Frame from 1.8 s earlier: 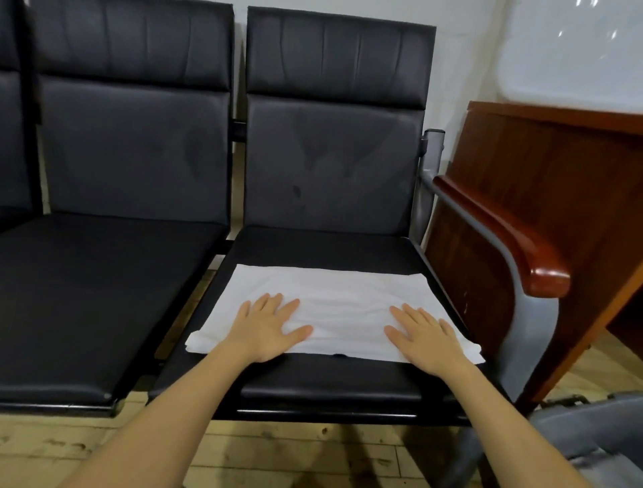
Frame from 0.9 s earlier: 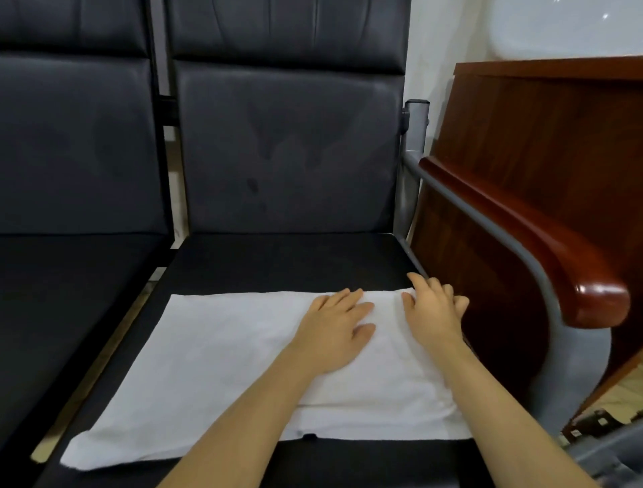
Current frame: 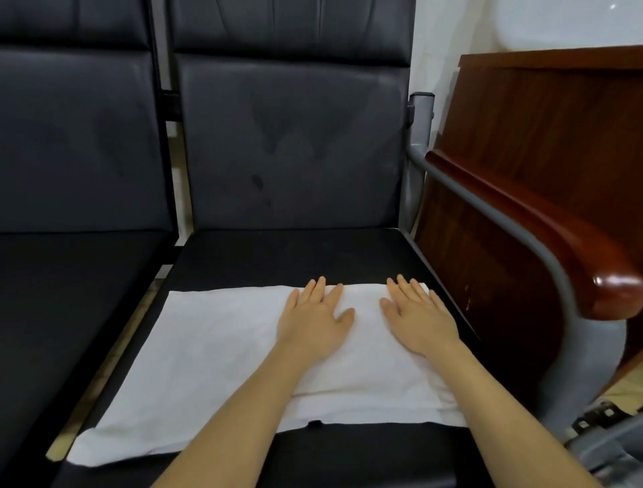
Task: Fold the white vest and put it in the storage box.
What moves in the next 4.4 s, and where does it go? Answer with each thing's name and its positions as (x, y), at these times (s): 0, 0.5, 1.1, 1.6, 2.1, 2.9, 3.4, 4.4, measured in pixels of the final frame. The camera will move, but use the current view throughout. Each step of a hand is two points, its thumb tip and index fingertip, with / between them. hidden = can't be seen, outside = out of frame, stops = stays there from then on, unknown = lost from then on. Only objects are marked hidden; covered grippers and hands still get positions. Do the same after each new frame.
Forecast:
white vest: (281, 357) (292, 352) (296, 355) (277, 365) (333, 358) (345, 355) (344, 357) (331, 343)
left hand: (348, 306)/(338, 278) (227, 310)/(208, 281) (167, 321)/(172, 291) (182, 284)/(187, 250) (333, 271)/(345, 256) (316, 295)/(320, 284) (334, 321)/(338, 297) (284, 317)/(292, 298)
right hand: (385, 296)/(391, 275) (323, 307)/(323, 279) (308, 330)/(301, 299) (271, 324)/(261, 323) (373, 334)/(366, 313) (380, 286)/(395, 271) (394, 287)/(386, 267) (316, 298)/(313, 294)

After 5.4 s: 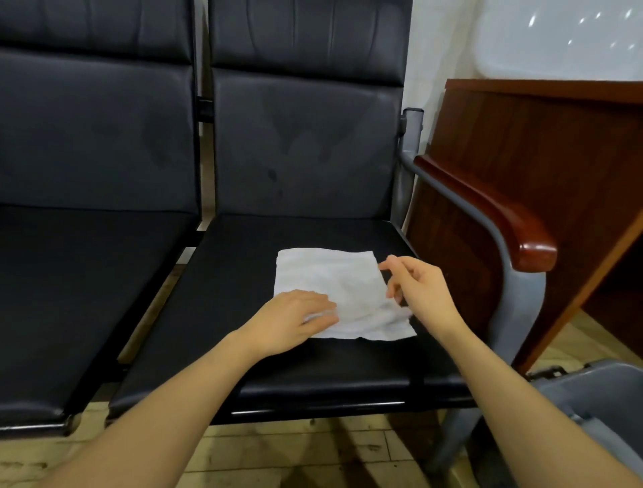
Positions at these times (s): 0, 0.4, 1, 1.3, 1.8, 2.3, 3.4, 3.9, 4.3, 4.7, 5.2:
white vest: (337, 292) (332, 291) (328, 287) (325, 289) (327, 290) (330, 291) (329, 301) (383, 246) (634, 292) outside outside
left hand: (338, 316)/(334, 315) (324, 318)/(323, 292) (285, 315)/(282, 305) (275, 312)/(280, 312) (279, 327)/(280, 329) (300, 306)/(274, 324) (291, 263)/(298, 248) (354, 194)/(358, 169) (608, 227)/(617, 199) outside (624, 484)/outside
right hand: (388, 258)/(377, 269) (347, 292)/(348, 276) (341, 323)/(335, 308) (345, 312)/(339, 311) (362, 332)/(351, 318) (365, 314)/(359, 321) (360, 277)/(349, 267) (435, 216)/(432, 195) outside outside outside

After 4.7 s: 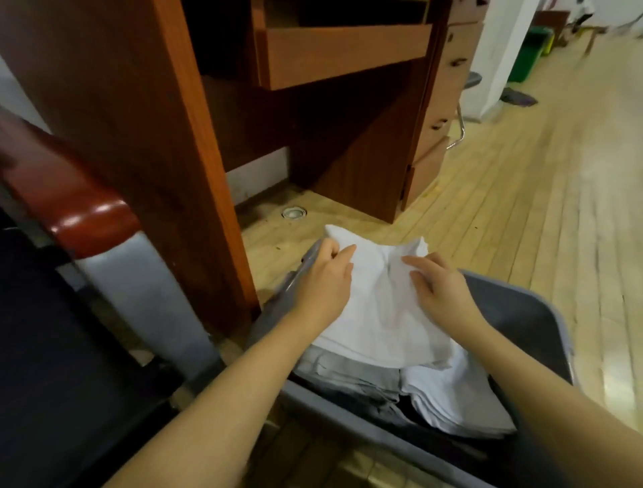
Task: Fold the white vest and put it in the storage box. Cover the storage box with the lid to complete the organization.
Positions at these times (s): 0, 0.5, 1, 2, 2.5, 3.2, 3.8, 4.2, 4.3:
white vest: (382, 302) (361, 349) (359, 344) (369, 341) stops
gray plastic storage box: (432, 372) (432, 372) (432, 372) (405, 366) (422, 343) (436, 344) (418, 345) (411, 323) (410, 323)
left hand: (348, 260)/(349, 238) (357, 331)/(364, 308) (360, 320)/(360, 301) (351, 379)/(349, 360) (399, 411)/(406, 383) (462, 400)/(461, 375) (405, 273)/(401, 249) (384, 261)/(371, 232) (384, 261)/(369, 232)
right hand: (414, 272)/(403, 256) (378, 345)/(380, 333) (373, 333)/(374, 317) (400, 392)/(404, 399) (455, 372)/(462, 395) (541, 398)/(597, 405) (510, 371)/(570, 367) (507, 336)/(554, 323) (508, 334)/(552, 321)

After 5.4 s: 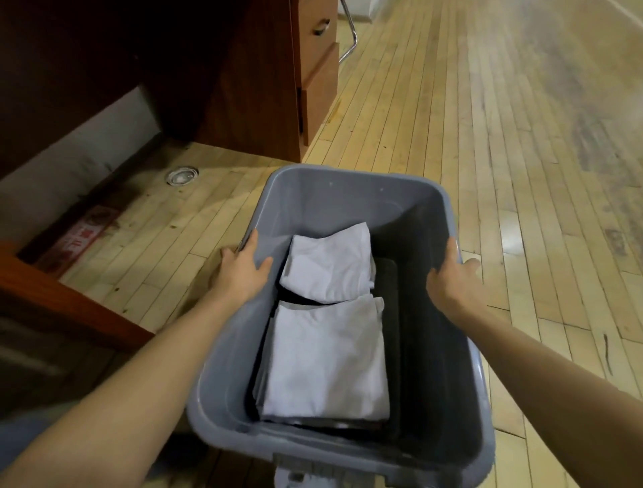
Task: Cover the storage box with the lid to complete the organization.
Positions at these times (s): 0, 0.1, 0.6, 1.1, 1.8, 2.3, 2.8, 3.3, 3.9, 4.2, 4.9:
gray plastic storage box: (347, 322) (348, 318) (457, 172) hidden hidden hidden hidden hidden hidden hidden hidden
left hand: (269, 254)/(251, 227) (267, 250)/(248, 222) (272, 49)/(230, 16) unknown
right hand: (433, 264)/(448, 234) (434, 253)/(447, 226) outside unknown

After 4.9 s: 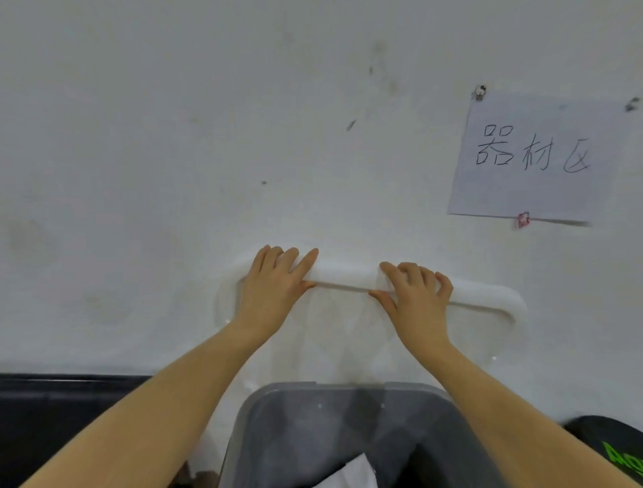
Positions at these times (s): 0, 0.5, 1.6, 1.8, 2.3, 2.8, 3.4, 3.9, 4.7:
white plastic box lid: (367, 337) (393, 282) (404, 461) outside outside outside outside outside outside
left hand: (310, 280)/(308, 249) (324, 160)/(321, 111) (241, 353)/(231, 334) (214, 377)/(206, 385) outside outside unknown
right hand: (376, 291)/(388, 270) (445, 178)/(462, 141) (352, 395)/(352, 335) (321, 435)/(323, 380) outside outside outside unknown

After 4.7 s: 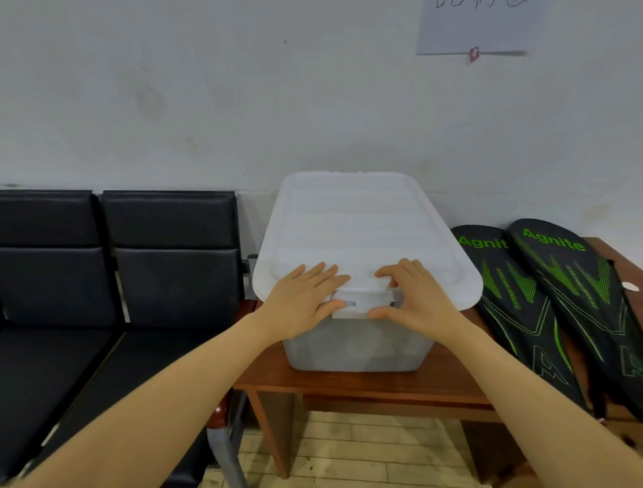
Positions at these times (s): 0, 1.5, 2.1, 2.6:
white plastic box lid: (362, 236) (350, 210) stops
left hand: (346, 297)/(344, 276) (348, 173)/(344, 178) (349, 171)/(342, 173) (343, 169)/(341, 172)
right hand: (368, 308)/(374, 273) (362, 175)/(365, 173) (362, 173)/(361, 166) (363, 173)/(360, 173)

